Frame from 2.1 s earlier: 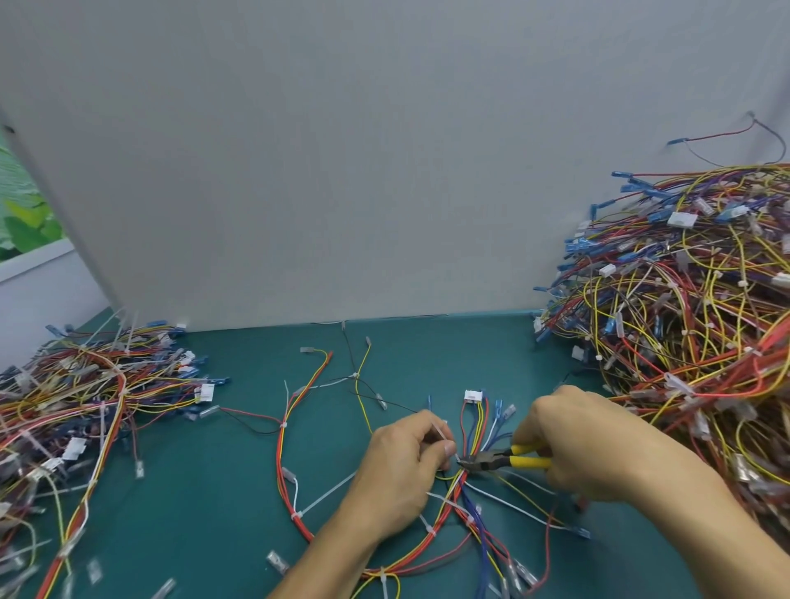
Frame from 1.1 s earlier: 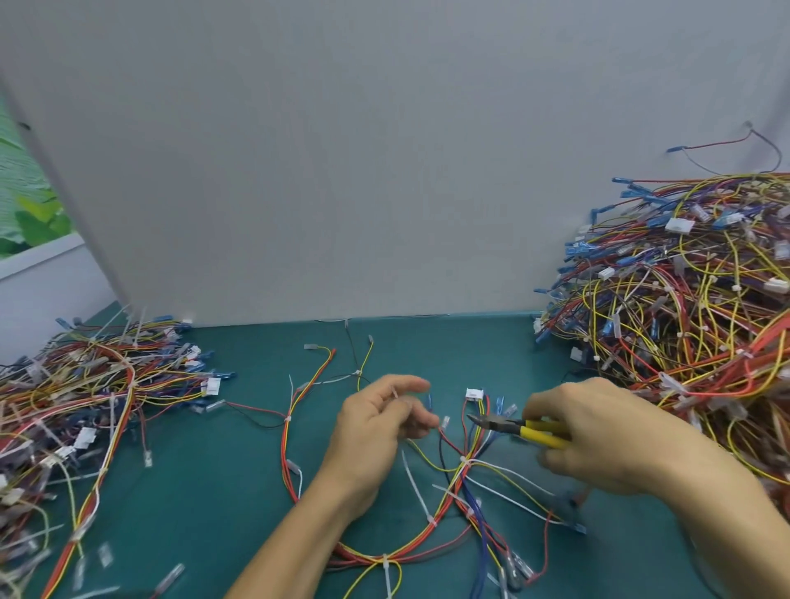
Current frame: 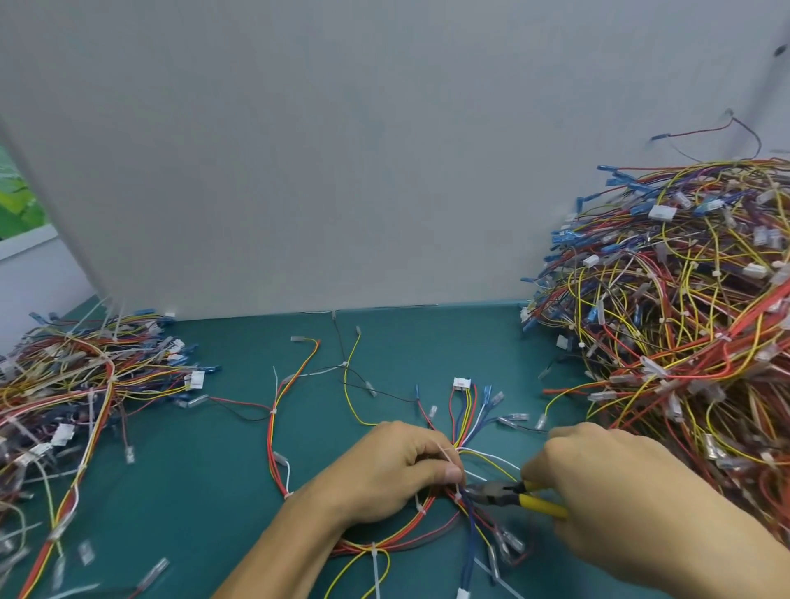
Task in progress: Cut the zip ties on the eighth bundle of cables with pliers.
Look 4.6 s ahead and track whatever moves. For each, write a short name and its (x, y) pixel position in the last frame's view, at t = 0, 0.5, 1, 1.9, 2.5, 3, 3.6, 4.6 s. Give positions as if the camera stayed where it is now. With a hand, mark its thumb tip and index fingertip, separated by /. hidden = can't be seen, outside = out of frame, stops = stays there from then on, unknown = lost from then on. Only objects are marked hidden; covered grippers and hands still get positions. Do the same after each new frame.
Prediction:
yellow-handled cutting pliers: (520, 498) (512, 502) (510, 503) (483, 475) (482, 492) (477, 497) (476, 501) (481, 474)
bunch of white zip tie tails: hidden hidden hidden (349, 440) (393, 472) (393, 471) (392, 469) (332, 491)
left hand: (456, 466)/(461, 476) (460, 464)/(463, 475) (461, 464)/(461, 477) (368, 472)/(382, 448) (415, 473)/(413, 488) (415, 475)/(420, 487) (415, 472)/(415, 486) (362, 442)/(361, 473)
right hand: (535, 482)/(526, 466) (529, 484)/(518, 469) (518, 483)/(515, 463) (502, 466)/(484, 457) (509, 472)/(485, 468) (499, 473)/(480, 471) (506, 482)/(492, 492) (498, 472)/(508, 479)

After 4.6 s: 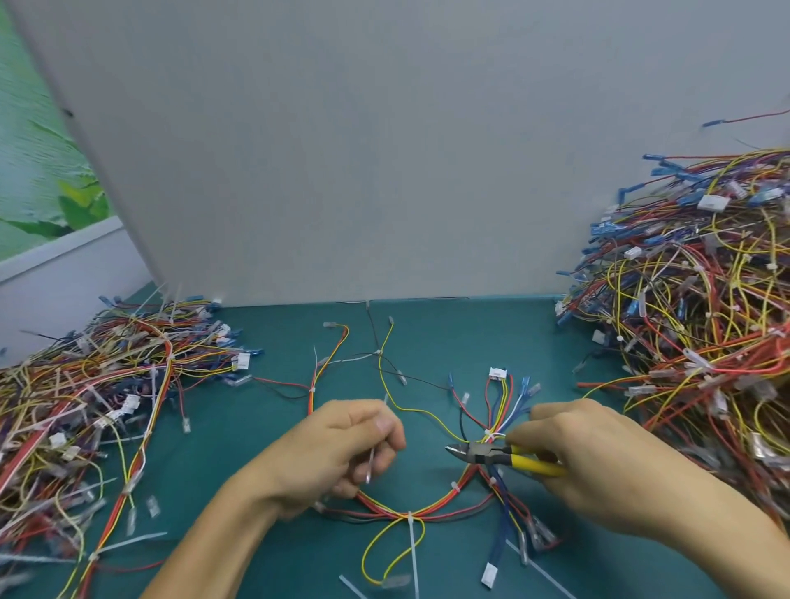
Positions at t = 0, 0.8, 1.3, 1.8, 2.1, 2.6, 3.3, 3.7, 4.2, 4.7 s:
yellow-handled cutting pliers: (512, 459) (504, 501) (479, 500) (469, 512) (468, 512) (468, 509) (470, 511) (471, 511) (511, 521) (453, 508)
zip-tied multicolored cable bundle: (425, 511) (426, 504) (421, 504) (410, 511) (408, 510) (410, 512) (410, 512) (414, 513) (443, 538) (440, 540)
bunch of white zip tie tails: (370, 464) (400, 472) (394, 457) (393, 462) (393, 460) (392, 459) (395, 455) (395, 447) (363, 389) (378, 426)
left hand: (398, 421)/(397, 450) (413, 489)/(409, 505) (414, 489)/(410, 490) (411, 496)/(413, 495) (413, 492)/(410, 491) (411, 492)/(410, 491) (420, 474)/(402, 496) (418, 471)/(403, 488) (362, 407)/(373, 427) (375, 451)/(369, 452)
right hand: (529, 458)/(540, 465) (527, 496)/(525, 494) (510, 496)/(498, 494) (496, 504)/(473, 494) (492, 505)/(469, 495) (490, 502)/(475, 488) (490, 496)/(475, 484) (496, 499)/(473, 489) (536, 501)/(519, 489) (483, 487)/(470, 485)

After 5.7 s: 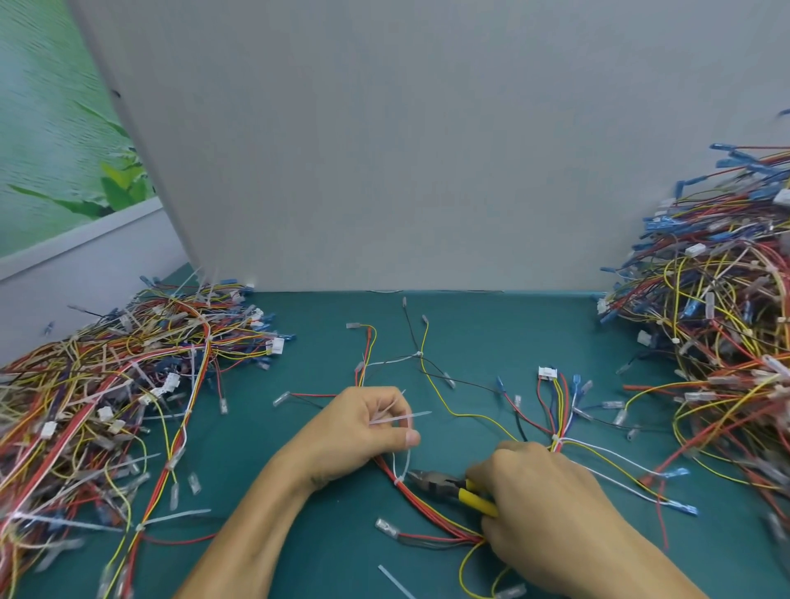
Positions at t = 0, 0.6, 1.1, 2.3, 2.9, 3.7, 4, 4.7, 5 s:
yellow-handled cutting pliers: (462, 492) (461, 490) (458, 487) (453, 485) (437, 471) (476, 514) (461, 449) (429, 453) (428, 453)
zip-tied multicolored cable bundle: (464, 534) (465, 530) (462, 527) (462, 529) (445, 523) (484, 543) (485, 544) (477, 550) (478, 556)
bunch of white zip tie tails: (397, 417) (398, 413) (399, 412) (397, 407) (321, 367) (321, 357) (351, 387) (360, 406) (358, 405)
left hand: (417, 434)/(405, 436) (421, 433)/(407, 433) (424, 437)/(408, 435) (424, 435)/(405, 431) (335, 340)/(328, 363) (338, 383)/(352, 363) (367, 417)/(382, 399) (377, 414)/(364, 426) (376, 410)/(369, 425)
right hand: (483, 495)/(478, 495) (484, 493)/(484, 493) (482, 493)/(480, 488) (482, 491)/(485, 489) (429, 475)/(447, 458) (489, 522)/(501, 513) (487, 464)/(493, 459) (456, 456)/(453, 446) (455, 462)/(458, 454)

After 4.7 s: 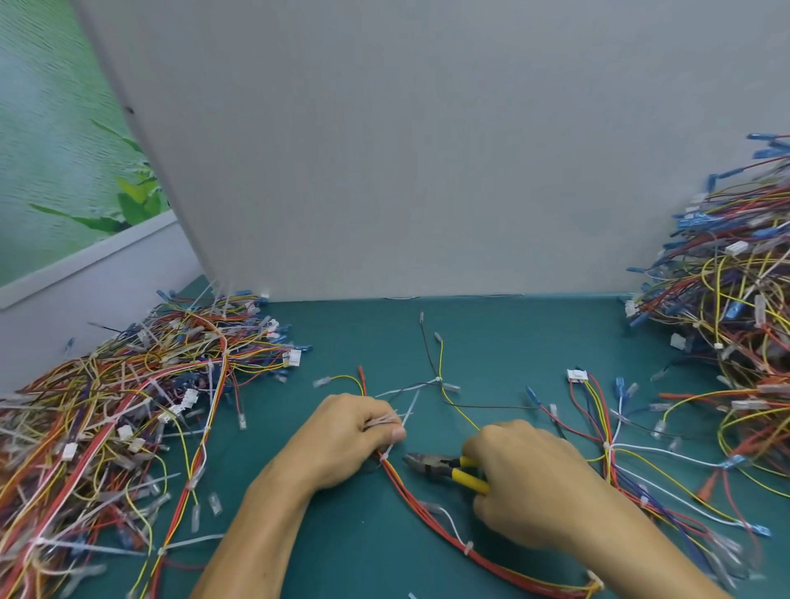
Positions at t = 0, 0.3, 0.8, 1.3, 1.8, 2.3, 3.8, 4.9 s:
yellow-handled cutting pliers: (456, 469) (454, 470) (444, 473) (434, 475) (432, 476) (433, 478) (535, 375) (566, 315)
zip-tied multicolored cable bundle: (512, 576) (514, 583) (514, 582) (514, 584) (506, 580) (507, 580) (522, 527) (526, 537)
bunch of white zip tie tails: (381, 420) (379, 419) (379, 415) (380, 415) (379, 415) (380, 415) (381, 390) (333, 374)
left hand: (399, 428)/(386, 441) (398, 424)/(392, 440) (399, 419)/(394, 435) (400, 418)/(396, 435) (398, 418)/(395, 436) (398, 418)/(393, 435) (359, 393)/(360, 410) (369, 392)/(335, 400)
right hand: (485, 473)/(480, 461) (485, 479)/(486, 471) (470, 482)/(480, 478) (467, 482)/(468, 481) (442, 476)/(443, 461) (463, 479)/(452, 470) (526, 413)/(521, 400) (537, 338)/(548, 339)

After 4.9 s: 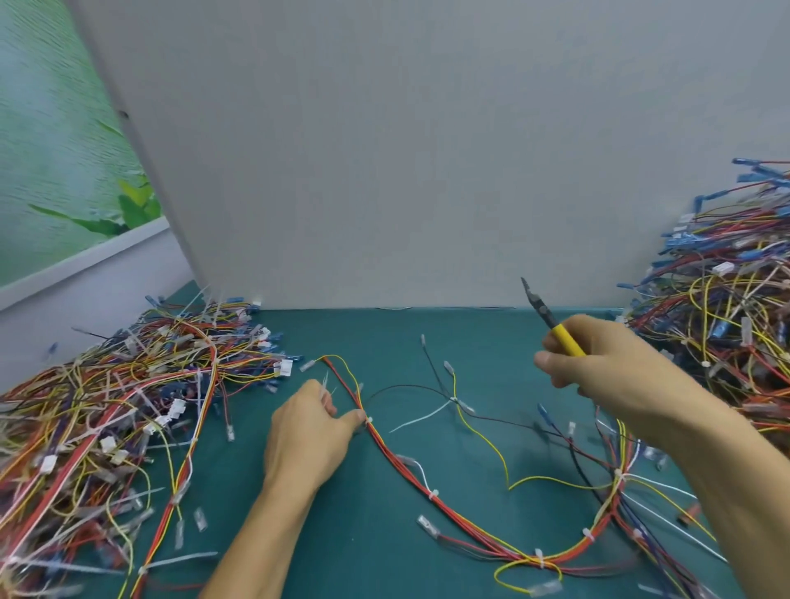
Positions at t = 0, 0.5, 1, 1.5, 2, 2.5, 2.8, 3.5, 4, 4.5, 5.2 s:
yellow-handled cutting pliers: (559, 331) (543, 409) (615, 320) (526, 402) (482, 332) (465, 355) (464, 367) (480, 366) (471, 385) (472, 376) (510, 376)
zip-tied multicolored cable bundle: (518, 556) (523, 555) (519, 550) (521, 552) (521, 553) (520, 552) (521, 557) (525, 558) (525, 558) (529, 574) (537, 568)
bunch of white zip tie tails: (326, 385) (391, 436) (394, 435) (390, 424) (386, 422) (389, 413) (393, 409) (396, 405) (393, 403) (406, 415) (336, 423)
left hand: (361, 404)/(327, 412) (401, 412)/(367, 430) (407, 433)/(399, 435) (422, 457)/(403, 445) (420, 444)/(406, 451) (444, 405)/(418, 431) (446, 419)/(443, 431) (448, 417)/(450, 426) (439, 401)/(434, 425) (448, 419)/(433, 452) (311, 435)/(321, 430)
right hand: (531, 353)/(542, 354) (561, 456)/(552, 435) (580, 350)/(589, 338) (531, 442)/(529, 428) (482, 361)/(492, 352) (452, 390)/(452, 377) (449, 409)/(446, 388) (456, 413)/(461, 389) (447, 420)/(456, 401) (445, 413)/(454, 394) (483, 401)/(489, 401)

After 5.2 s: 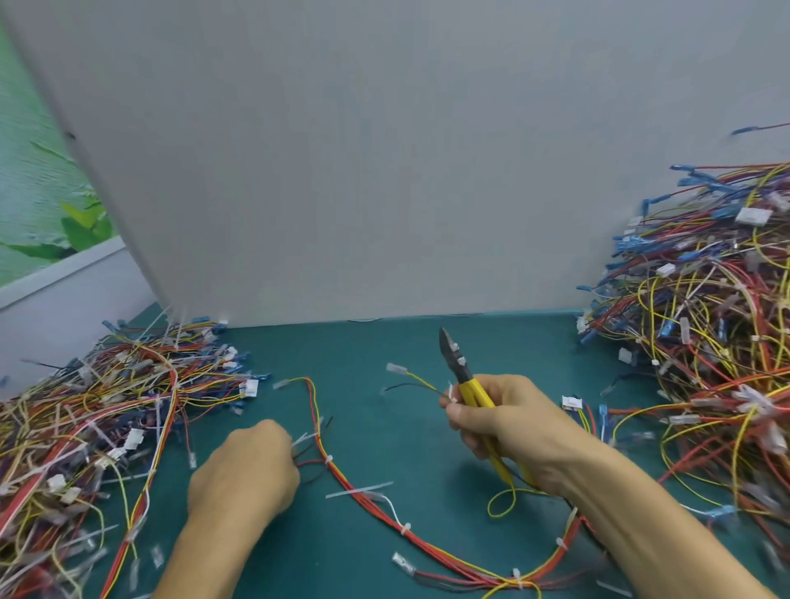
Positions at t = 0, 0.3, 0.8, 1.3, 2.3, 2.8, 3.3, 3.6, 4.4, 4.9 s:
yellow-handled cutting pliers: (469, 385) (466, 416) (476, 422) (469, 429) (472, 404) (466, 424) (478, 472) (480, 471) (461, 489) (462, 483)
bunch of white zip tie tails: (301, 442) (345, 382) (328, 402) (400, 461) (421, 483) (400, 446) stops
left hand: (275, 457)/(287, 451) (409, 391)/(403, 395) (362, 415)/(358, 436) (416, 442)/(409, 429) (452, 488)/(459, 484) (417, 467)/(416, 474) (417, 461)/(411, 468) stops
right hand: (444, 412)/(449, 411) (440, 442)/(441, 444) (455, 447)/(470, 459) (458, 463)/(449, 450) (442, 447)/(455, 433) (474, 448)/(477, 443) (508, 458)/(483, 440) (514, 459)/(497, 452) (488, 473)/(472, 472) (491, 469)/(482, 471)

